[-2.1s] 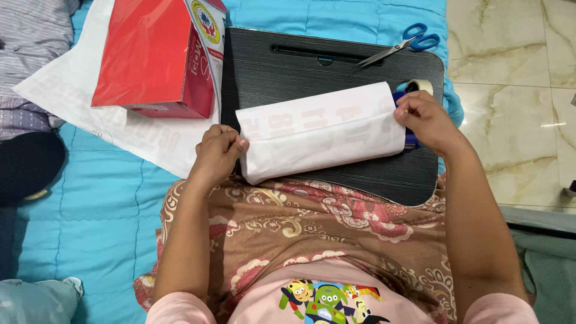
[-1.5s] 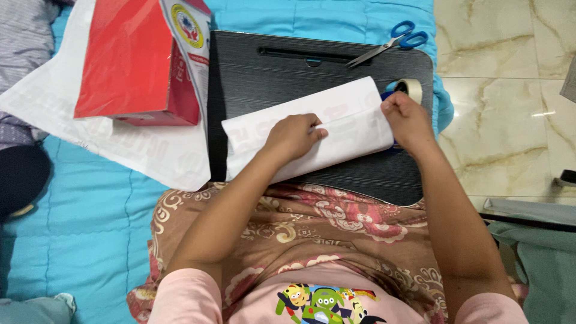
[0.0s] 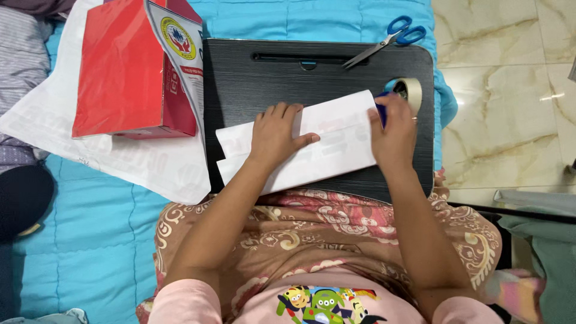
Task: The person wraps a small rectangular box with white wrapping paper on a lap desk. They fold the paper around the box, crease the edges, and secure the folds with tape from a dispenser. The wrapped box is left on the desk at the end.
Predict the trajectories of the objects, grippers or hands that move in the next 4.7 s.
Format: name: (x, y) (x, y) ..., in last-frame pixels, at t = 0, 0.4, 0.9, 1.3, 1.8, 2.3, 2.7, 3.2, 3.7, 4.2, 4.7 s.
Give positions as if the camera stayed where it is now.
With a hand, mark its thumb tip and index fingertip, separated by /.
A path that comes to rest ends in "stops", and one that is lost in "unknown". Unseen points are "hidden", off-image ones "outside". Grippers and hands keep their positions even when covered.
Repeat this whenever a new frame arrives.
box wrapped in white paper: (299, 142) (301, 142) (311, 124) (318, 126) (320, 127) (319, 127) (308, 122) (301, 128) (302, 126) (307, 129) (309, 131)
left hand: (319, 141)/(300, 107) (310, 129)/(299, 105) (291, 127)/(283, 117) (255, 129)/(246, 131) (247, 129)/(243, 133) (320, 158)/(314, 132) (312, 150)/(309, 125) (305, 159)/(291, 121) (249, 136)/(235, 105) (255, 148)/(246, 117) (266, 139)/(259, 130)
right hand: (375, 108)/(379, 105) (303, 165)/(317, 130) (308, 146)/(330, 111) (312, 147)/(327, 113) (316, 149)/(332, 114) (320, 152)/(332, 114) (320, 152)/(334, 119) (311, 158)/(329, 124) (333, 147)/(344, 126) (342, 147)/(358, 106) (346, 140)/(346, 111)

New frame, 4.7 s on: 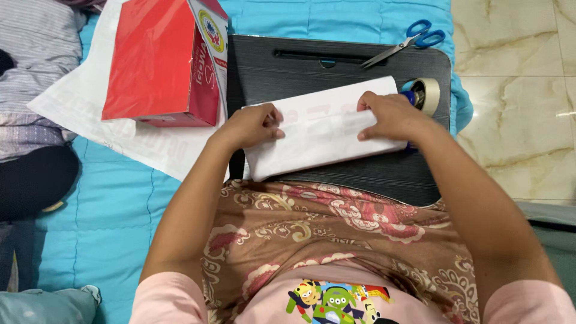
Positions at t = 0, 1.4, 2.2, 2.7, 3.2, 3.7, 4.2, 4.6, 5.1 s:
left hand: (282, 133)/(276, 124) (271, 136)/(265, 139) (299, 136)/(288, 125) (336, 138)/(299, 120) (337, 149)/(295, 110) (337, 154)/(287, 107) (336, 154)/(283, 104) (335, 149)/(281, 99) (329, 142)/(284, 110)
right hand: (360, 138)/(361, 110) (367, 116)/(373, 114) (362, 127)/(371, 124) (359, 147)/(360, 132) (343, 141)/(316, 126) (324, 120)/(300, 108) (297, 108)/(275, 92) (380, 153)/(353, 136) (322, 173)/(337, 141)

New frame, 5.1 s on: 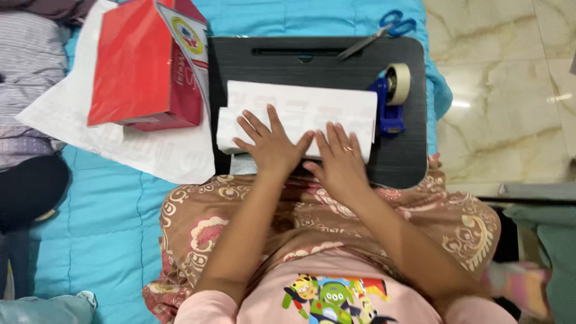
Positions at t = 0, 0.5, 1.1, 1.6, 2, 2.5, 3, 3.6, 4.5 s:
box wrapped in white paper: (298, 121) (300, 126) (292, 128) (283, 132) (281, 120) (283, 115) (277, 119) (277, 120) (272, 121)
left hand: (312, 135)/(267, 106) (320, 117)/(297, 92) (326, 122)/(344, 105) (331, 138)/(339, 120) (337, 165)/(349, 114) (320, 159)/(345, 119) (312, 166)/(339, 124) (314, 168)/(339, 136) (308, 170)/(333, 142)
right hand: (307, 165)/(320, 132) (317, 148)/(332, 118) (331, 132)/(346, 110) (340, 133)/(345, 112) (339, 131)/(349, 107) (380, 126)/(387, 115) (384, 128)/(385, 132) (382, 140)/(385, 143) (357, 137)/(359, 132)

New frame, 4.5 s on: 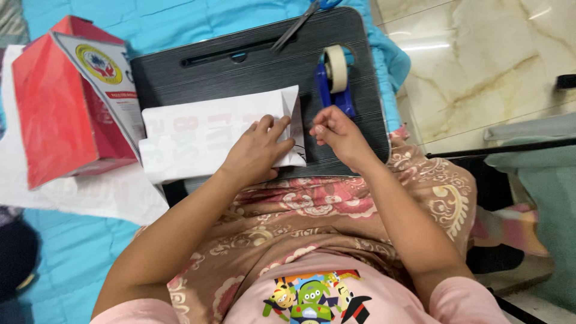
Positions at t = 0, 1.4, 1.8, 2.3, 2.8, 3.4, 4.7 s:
box wrapped in white paper: (221, 135) (221, 137) (215, 135) (212, 136) (220, 133) (221, 134) (245, 112)
left hand: (273, 175)/(290, 141) (273, 176)/(291, 143) (268, 173)/(281, 141) (268, 168)/(280, 140) (275, 163)/(283, 132) (216, 130)/(184, 97) (273, 163)/(253, 151)
right hand: (315, 128)/(316, 122) (307, 139)/(293, 131) (299, 143)/(283, 121) (293, 137)/(282, 117) (298, 122)/(289, 103) (277, 129)/(282, 100) (271, 102)/(254, 65)

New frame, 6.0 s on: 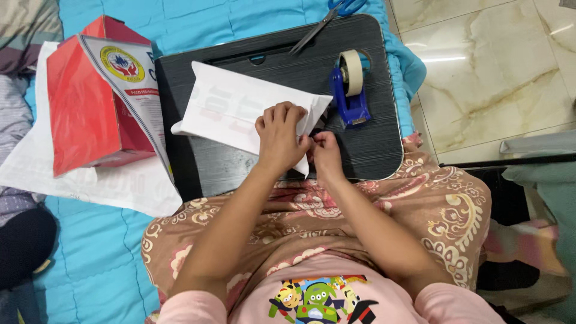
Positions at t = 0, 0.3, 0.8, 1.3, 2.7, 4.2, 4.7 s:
left hand: (305, 139)/(304, 113) (302, 139)/(307, 112) (303, 137)/(305, 104) (311, 134)/(307, 115) (295, 143)/(299, 105) (292, 148)/(299, 104) (289, 146)/(298, 102)
right hand: (307, 132)/(313, 131) (316, 148)/(310, 124) (315, 132)/(308, 112) (316, 103)/(315, 94) (315, 107)/(319, 107) (356, 123)/(359, 126) (348, 133)/(350, 129)

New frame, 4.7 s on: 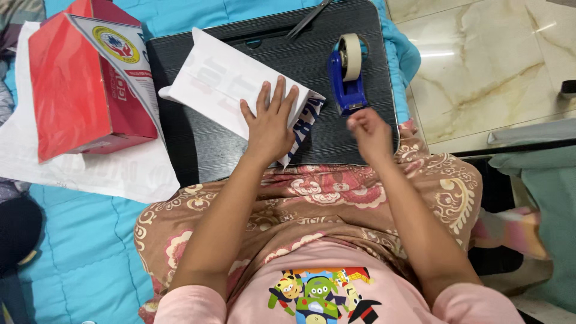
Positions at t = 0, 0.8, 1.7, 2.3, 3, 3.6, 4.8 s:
box wrapped in white paper: (240, 92) (242, 92) (242, 92) (240, 93) (242, 93) (255, 93) (267, 101)
left hand: (285, 133)/(295, 88) (288, 134)/(296, 88) (289, 136)/(295, 90) (290, 126)/(294, 86) (229, 92)/(209, 67) (212, 72)/(199, 69) (225, 114)/(212, 106)
right hand: (344, 120)/(347, 117) (298, 124)/(296, 123) (300, 123)/(296, 119) (306, 149)/(297, 115) (299, 136)/(306, 107) (296, 121)/(300, 100) (305, 90)/(320, 58)

